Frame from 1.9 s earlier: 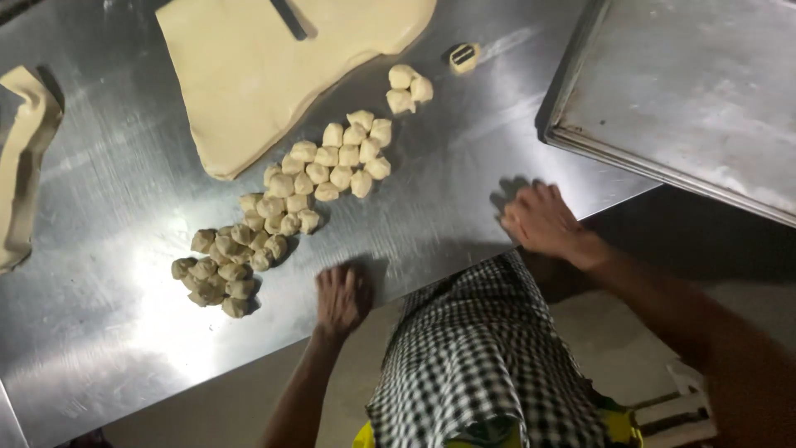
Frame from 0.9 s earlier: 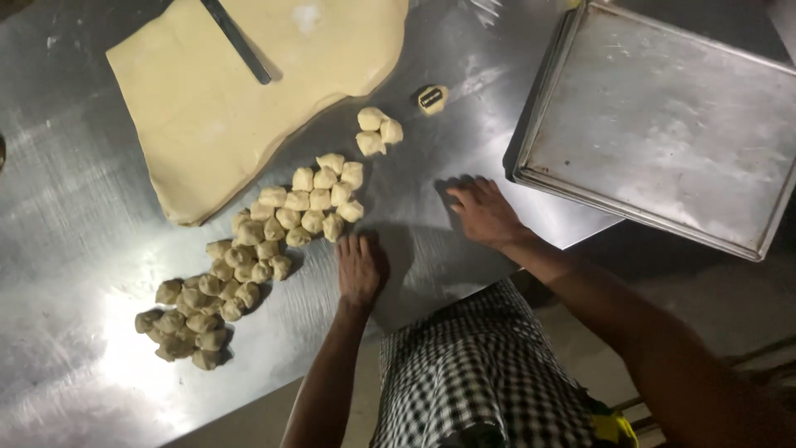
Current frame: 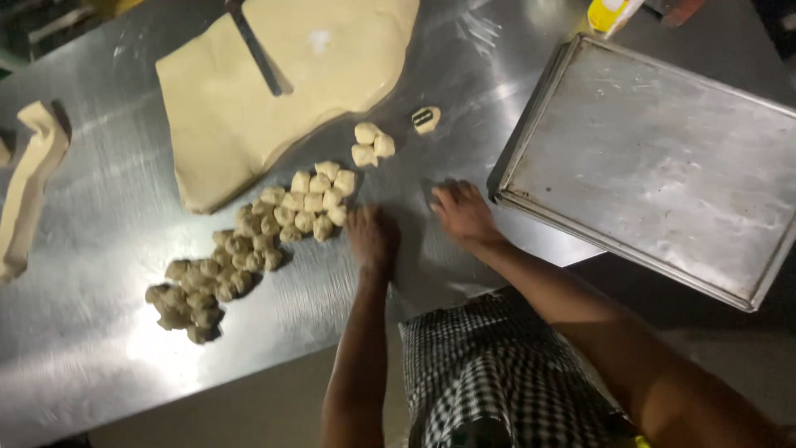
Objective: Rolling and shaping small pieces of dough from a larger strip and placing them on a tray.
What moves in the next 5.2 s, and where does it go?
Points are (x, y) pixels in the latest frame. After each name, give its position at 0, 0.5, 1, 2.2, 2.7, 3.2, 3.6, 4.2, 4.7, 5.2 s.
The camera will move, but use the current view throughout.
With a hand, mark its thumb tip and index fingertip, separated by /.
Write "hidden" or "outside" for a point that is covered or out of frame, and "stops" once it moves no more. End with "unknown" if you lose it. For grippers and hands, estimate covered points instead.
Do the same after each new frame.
razor blade: (423, 118) (423, 118) (423, 118) (423, 118) (427, 109) (435, 175) (443, 236) (441, 261) (495, 245) hidden
scored dough ball: hidden hidden hidden hidden (422, 236) (418, 251) (418, 254) (418, 269) stops
scored dough ball: hidden hidden hidden hidden (472, 229) (472, 229) (472, 229) (472, 229) (477, 250) (468, 250)
left hand: (385, 217)/(379, 209) (378, 287)/(368, 276) (411, 244)/(405, 238) (420, 213)/(408, 209) (426, 238)/(417, 223) (416, 264)/(392, 223) (417, 255)/(393, 221) (416, 269)/(401, 233) (476, 280)/(464, 212) (475, 268)/(467, 212)
right hand: (435, 206)/(435, 191) (464, 247)/(456, 229) (431, 220)/(431, 210) (453, 217)/(446, 199) (432, 113)/(429, 107) (437, 245)/(432, 243) (430, 256)/(420, 252) (427, 276)/(424, 270) (492, 261)/(488, 254) (504, 261)/(501, 252)

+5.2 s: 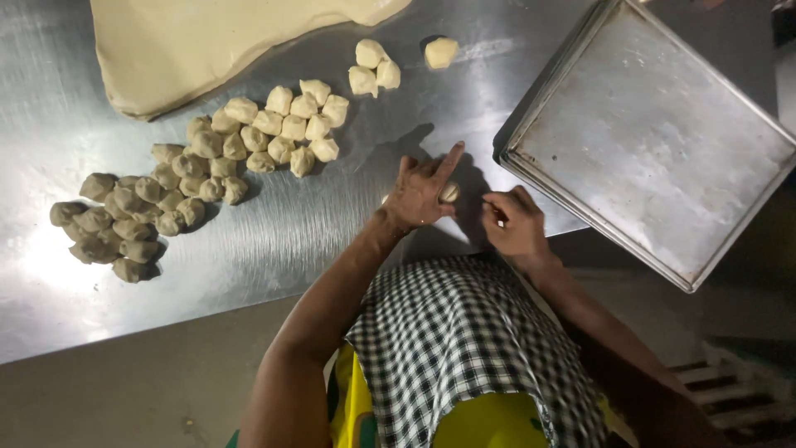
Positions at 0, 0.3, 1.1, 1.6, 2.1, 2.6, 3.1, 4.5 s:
razor blade: hidden hidden (467, 27) (467, 27) (467, 27) (467, 27) hidden outside
scored dough ball: (386, 200) hidden hidden (598, 33) (630, 14) (611, 17) (591, 17) (591, 17)
scored dough ball: (449, 192) (451, 193) (465, 176) (546, 186) (680, 130) (636, 27) (613, 34) (613, 34)
small flattened dough lump: (440, 52) (440, 52) (440, 52) (440, 52) (440, 52) (440, 52) (458, 30) (456, 59)
small dough piece: (388, 73) (388, 73) (388, 73) (388, 73) (388, 73) (388, 73) (388, 73) (393, 28)
left hand: (454, 212)/(459, 145) (450, 191)/(467, 136) (412, 201)/(418, 178) (613, 37)/outside outside outside (484, 38)/outside outside
right hand: (489, 206)/(489, 196) (468, 198)/(465, 188) (467, 74)/(481, 57) (580, 193)/(565, 168) (702, 120)/(728, 91) (669, 5)/outside (598, 30)/(594, 15) outside

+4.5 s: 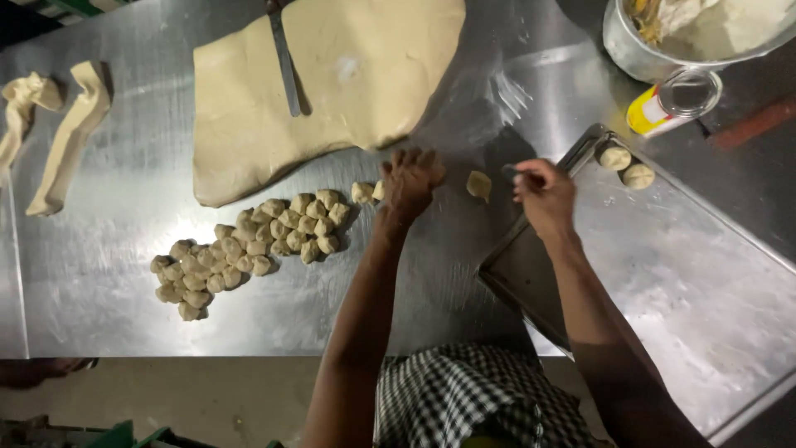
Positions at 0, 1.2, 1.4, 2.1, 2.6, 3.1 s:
razor blade: (510, 171) (429, 213) stops
small dough piece: (381, 190) hidden hidden (303, 349) hidden hidden
left hand: (437, 174)/(435, 150) (311, 335)/(302, 319) (315, 318)/(310, 310) (291, 332)/(302, 329) (345, 318)/(352, 317) (284, 326)/(284, 308)
right hand: (521, 178)/(517, 168) (372, 335)/(371, 321) (330, 308)/(336, 295) (297, 355)/(299, 344) (347, 337)/(358, 346) (386, 337)/(393, 333)

